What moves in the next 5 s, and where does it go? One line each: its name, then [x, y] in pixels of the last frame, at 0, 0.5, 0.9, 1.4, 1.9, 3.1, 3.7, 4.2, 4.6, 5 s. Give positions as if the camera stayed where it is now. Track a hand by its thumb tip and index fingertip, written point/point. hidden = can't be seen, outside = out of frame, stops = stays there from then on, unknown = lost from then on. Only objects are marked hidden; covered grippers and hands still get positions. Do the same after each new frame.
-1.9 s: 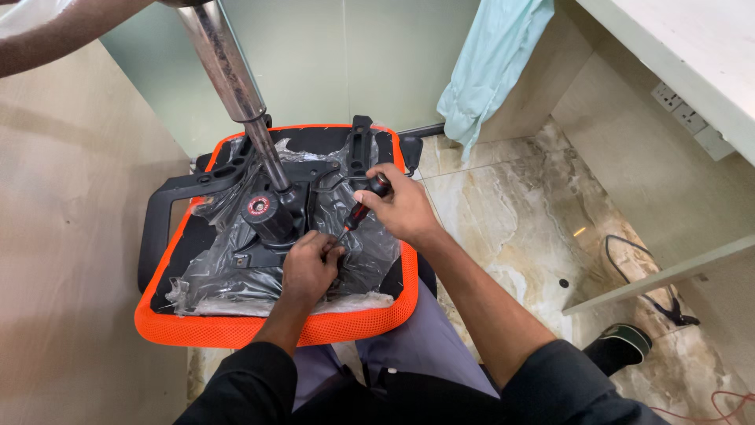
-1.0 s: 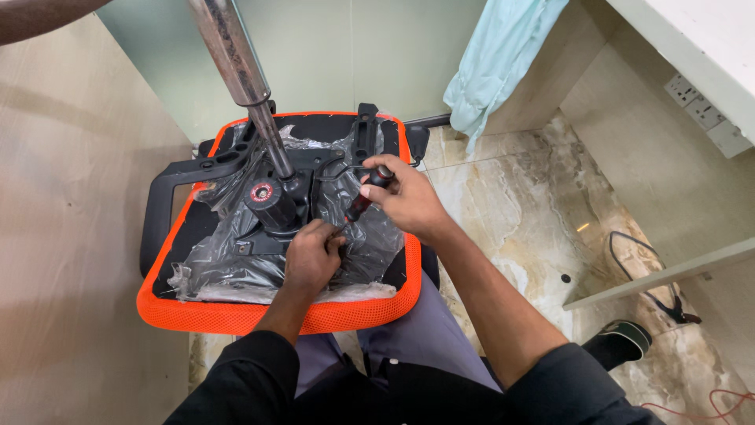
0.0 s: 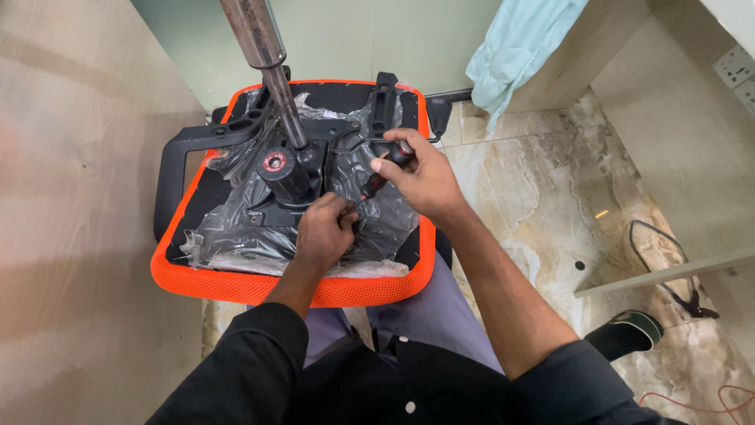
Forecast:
right hand: [374, 164]/[382, 137] [373, 172]/[383, 150] [374, 173]/[380, 142] [391, 174]/[390, 149] [396, 174]/[393, 147] [390, 171]/[404, 159] [384, 178]/[384, 149] [388, 170]/[391, 151] [386, 173]/[400, 155] [387, 169]/[396, 159]

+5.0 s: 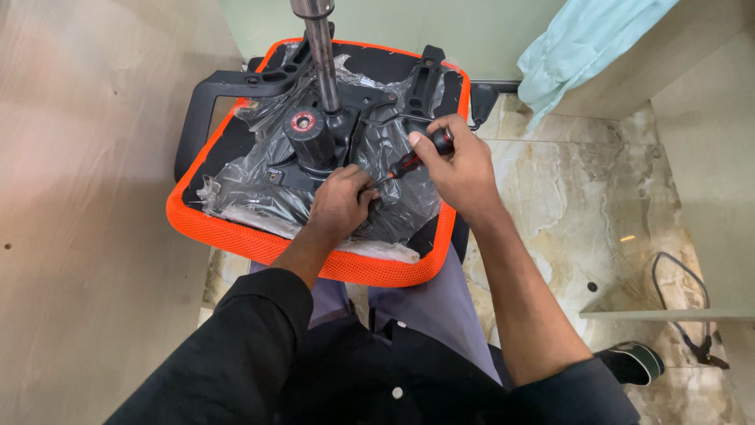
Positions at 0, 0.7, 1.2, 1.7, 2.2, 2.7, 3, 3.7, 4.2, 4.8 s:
right hand: [420, 146]/[431, 137] [407, 144]/[421, 114] [413, 142]/[420, 118] [415, 150]/[420, 112] [415, 149]/[423, 118] [417, 152]/[423, 110] [412, 146]/[423, 113] [425, 146]/[436, 129] stops

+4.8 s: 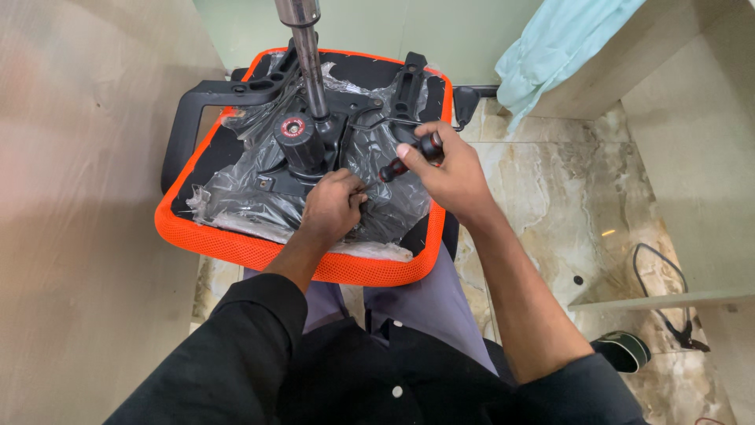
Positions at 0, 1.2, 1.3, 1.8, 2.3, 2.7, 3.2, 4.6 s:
right hand: [404, 151]/[417, 136] [413, 154]/[413, 128] [415, 158]/[413, 127] [408, 152]/[416, 117] [404, 151]/[414, 121] [406, 153]/[412, 112] [407, 149]/[417, 119] [402, 151]/[409, 136]

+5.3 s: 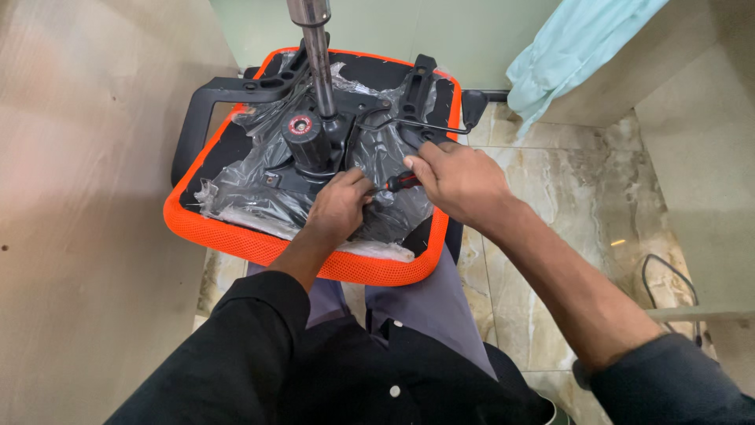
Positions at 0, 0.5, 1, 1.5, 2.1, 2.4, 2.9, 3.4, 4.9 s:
red and black screwdriver: [401, 182] [395, 178] [435, 156] [398, 187] [416, 160] [402, 151] [395, 159] [391, 160] [398, 169]
left hand: [367, 198]/[372, 189] [366, 202]/[368, 184] [360, 194]/[360, 189] [363, 194]/[358, 194] [341, 199]/[355, 173] [341, 202]/[356, 178] [354, 195]/[361, 183] stops
right hand: [417, 167]/[429, 166] [397, 173]/[413, 158] [436, 181]/[438, 174] [401, 209]/[412, 186] [427, 135]/[435, 124] [415, 128]/[425, 116] [399, 134]/[417, 123] [396, 148]/[411, 132] [411, 163]/[418, 135]

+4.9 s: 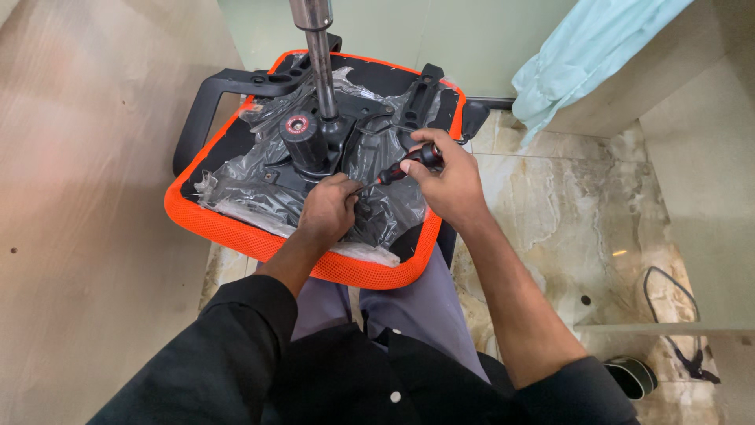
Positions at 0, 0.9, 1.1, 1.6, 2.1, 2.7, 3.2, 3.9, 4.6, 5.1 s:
right hand: [407, 165]/[415, 139] [414, 174]/[419, 151] [410, 167]/[427, 150] [402, 168]/[413, 146] [408, 173]/[418, 146] [412, 170]/[430, 151] [407, 162]/[432, 163] [403, 168]/[420, 141] [405, 168]/[410, 147] [407, 165]/[418, 157]

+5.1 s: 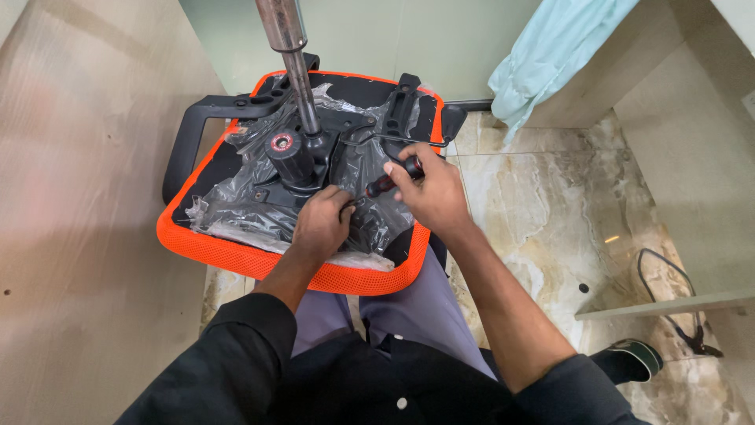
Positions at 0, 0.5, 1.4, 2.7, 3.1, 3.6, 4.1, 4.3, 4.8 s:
right hand: [390, 174]/[400, 165] [389, 175]/[397, 159] [388, 171]/[397, 146] [387, 167]/[391, 134] [381, 165]/[395, 126] [387, 173]/[393, 149] [390, 174]/[395, 144] [394, 180]/[391, 156] [393, 175]/[388, 156]

